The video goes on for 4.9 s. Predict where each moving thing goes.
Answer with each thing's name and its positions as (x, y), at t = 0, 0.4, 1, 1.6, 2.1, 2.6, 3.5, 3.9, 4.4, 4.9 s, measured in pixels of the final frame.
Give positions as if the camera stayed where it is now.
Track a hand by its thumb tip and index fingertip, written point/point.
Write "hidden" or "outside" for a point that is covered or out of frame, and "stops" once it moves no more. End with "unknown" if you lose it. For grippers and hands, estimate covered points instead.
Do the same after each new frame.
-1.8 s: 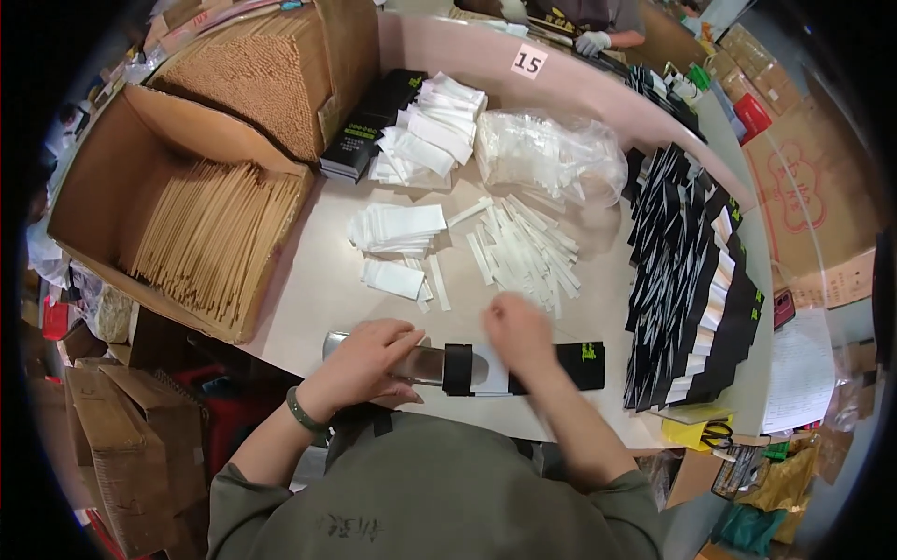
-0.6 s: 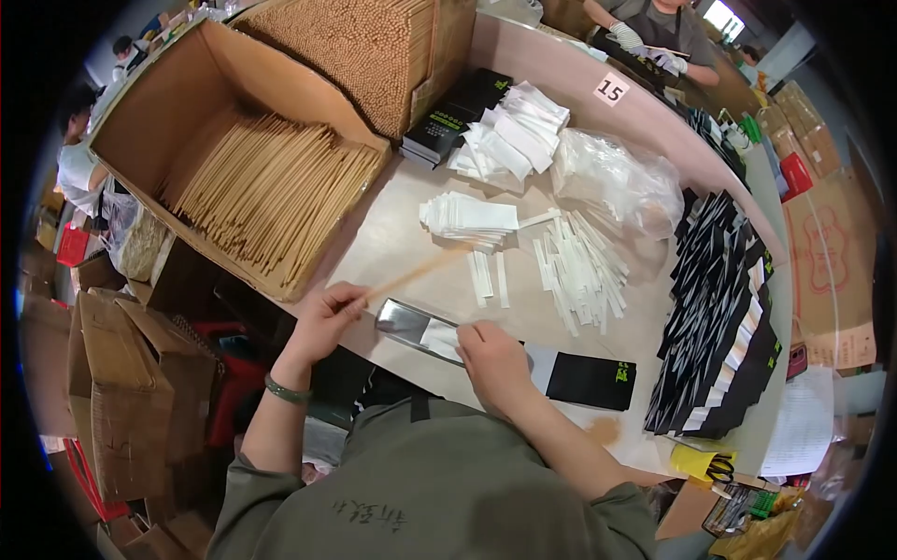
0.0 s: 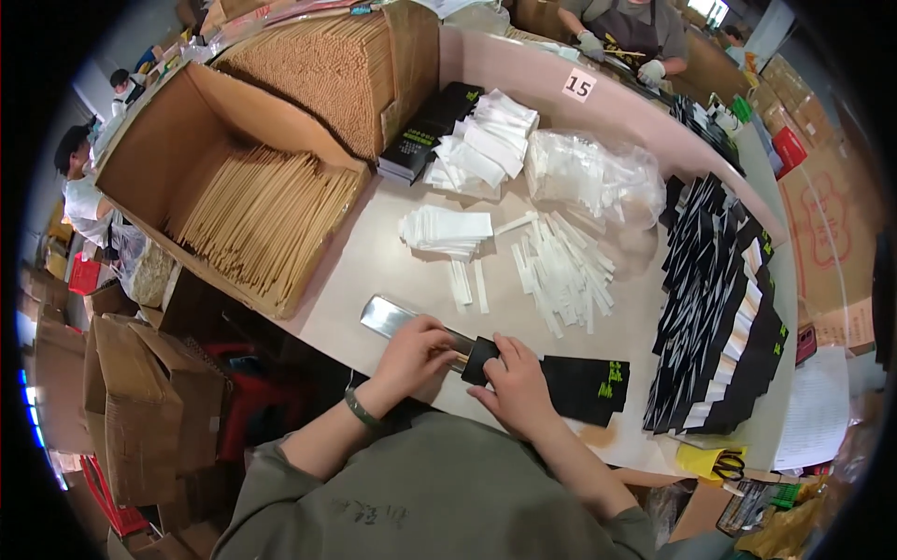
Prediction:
long metal scoop: (415, 329) (419, 335) (466, 345) (443, 360) (420, 334) stops
black paper sleeve with green logo: (547, 382) (555, 377) (767, 329) hidden hidden hidden hidden hidden hidden hidden
black paper sleeve with green logo: hidden (565, 410) (565, 410) (569, 384) (552, 376) (552, 376) (552, 376) (552, 376) (555, 377) (554, 387)
pair of wooden chopsticks: hidden hidden hidden hidden hidden hidden hidden (373, 267) (405, 340) hidden
folded white napkin: hidden hidden hidden hidden hidden (467, 279) (457, 283) (441, 348) (443, 348) hidden
small stack of white napkins: (446, 230) (446, 230) (446, 230) (446, 230) (466, 232) (444, 249) stops
left hand: (450, 355)/(448, 339) (455, 380)/(455, 331) (453, 394)/(461, 367) (426, 386)/(426, 337) (452, 252)/(462, 202) (406, 266)/(406, 220) (285, 266)/(281, 259) (348, 316)/(350, 310) (350, 327)/(351, 324) (481, 375)/(485, 342)
right hand: (475, 392)/(491, 375) (469, 395)/(470, 363) (580, 381)/(593, 352) (496, 369)/(507, 377) (568, 286)/(578, 288) (590, 285)/(594, 284) (484, 306)/(488, 303) (465, 359)/(477, 362) (482, 390)/(498, 377) (483, 379)/(491, 365)

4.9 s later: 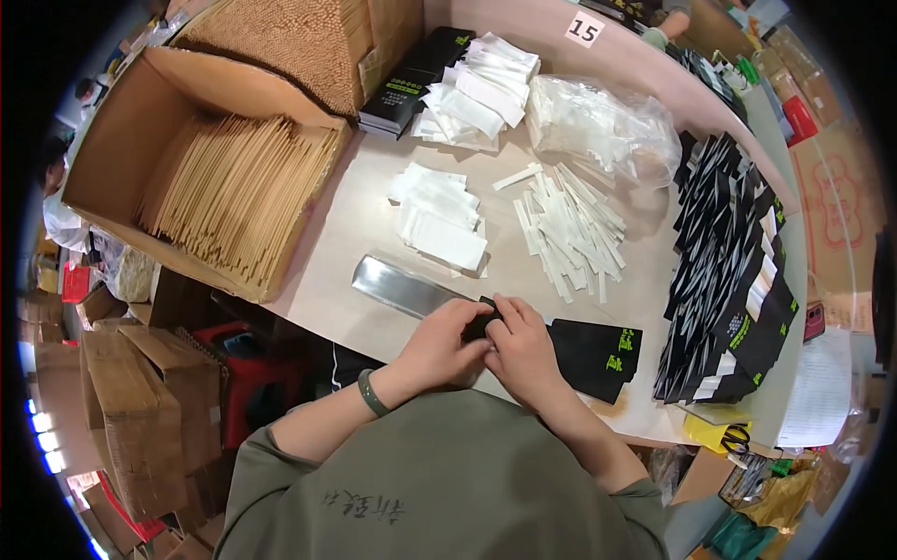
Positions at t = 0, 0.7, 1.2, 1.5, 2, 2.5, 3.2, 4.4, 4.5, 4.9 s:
long metal scoop: (413, 291) (442, 281) (446, 309) (434, 336) (424, 320) stops
black paper sleeve with green logo: (561, 354) (771, 277) hidden hidden hidden hidden hidden hidden hidden hidden
black paper sleeve with green logo: (594, 339) (594, 339) (576, 344) (572, 345) (568, 354) (568, 354) (568, 354) (593, 369) (595, 369) (582, 372)
pair of wooden chopsticks: hidden hidden hidden hidden hidden hidden (380, 204) (477, 322) (482, 321) (494, 324)
folded white napkin: (448, 241) (448, 241) (448, 241) (448, 241) (448, 241) (448, 233) (436, 322) (506, 322) (506, 322) hidden
left hand: (484, 345)/(486, 310) (434, 339)/(419, 315) (422, 338)/(415, 302) (411, 363)/(417, 309) (381, 284)/(376, 244) (276, 242)/(274, 238) (342, 285)/(353, 279) (425, 307)/(425, 301) (430, 305)/(431, 300) (461, 303)/(471, 292)
right hand: (486, 349)/(494, 333) (710, 239)/(720, 239) (495, 337)/(519, 338) (496, 331)/(508, 337) (591, 265)/(599, 263) (470, 260)/(474, 256) (458, 332)/(464, 329) (514, 362)/(535, 353) (528, 369)/(548, 361) (514, 362)/(534, 353)

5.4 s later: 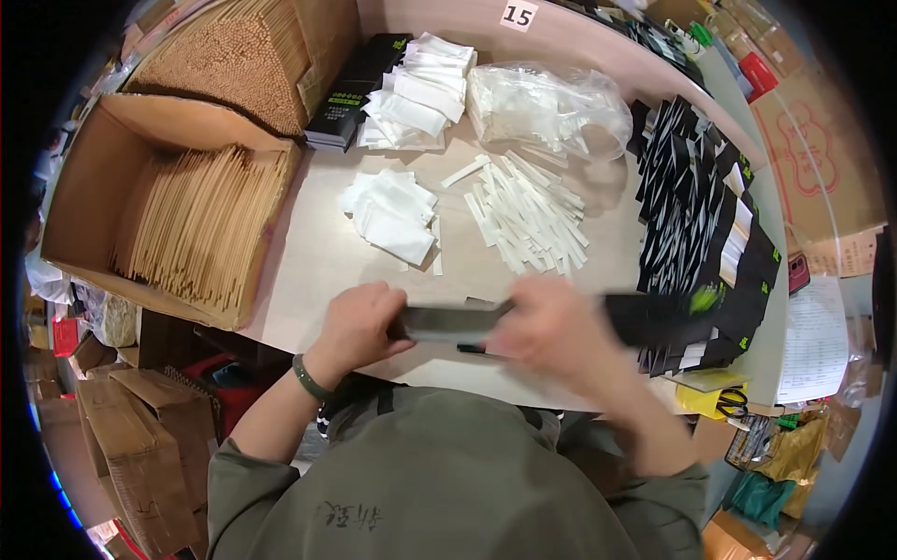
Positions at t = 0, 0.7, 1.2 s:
long metal scoop: (437, 325) (425, 308) (412, 310)
left hand: (404, 342)/(401, 305) (395, 347)/(388, 305) (384, 356)/(378, 305)
right hand: (510, 342)/(514, 333) (476, 328)/(497, 329) (479, 345)/(493, 340)

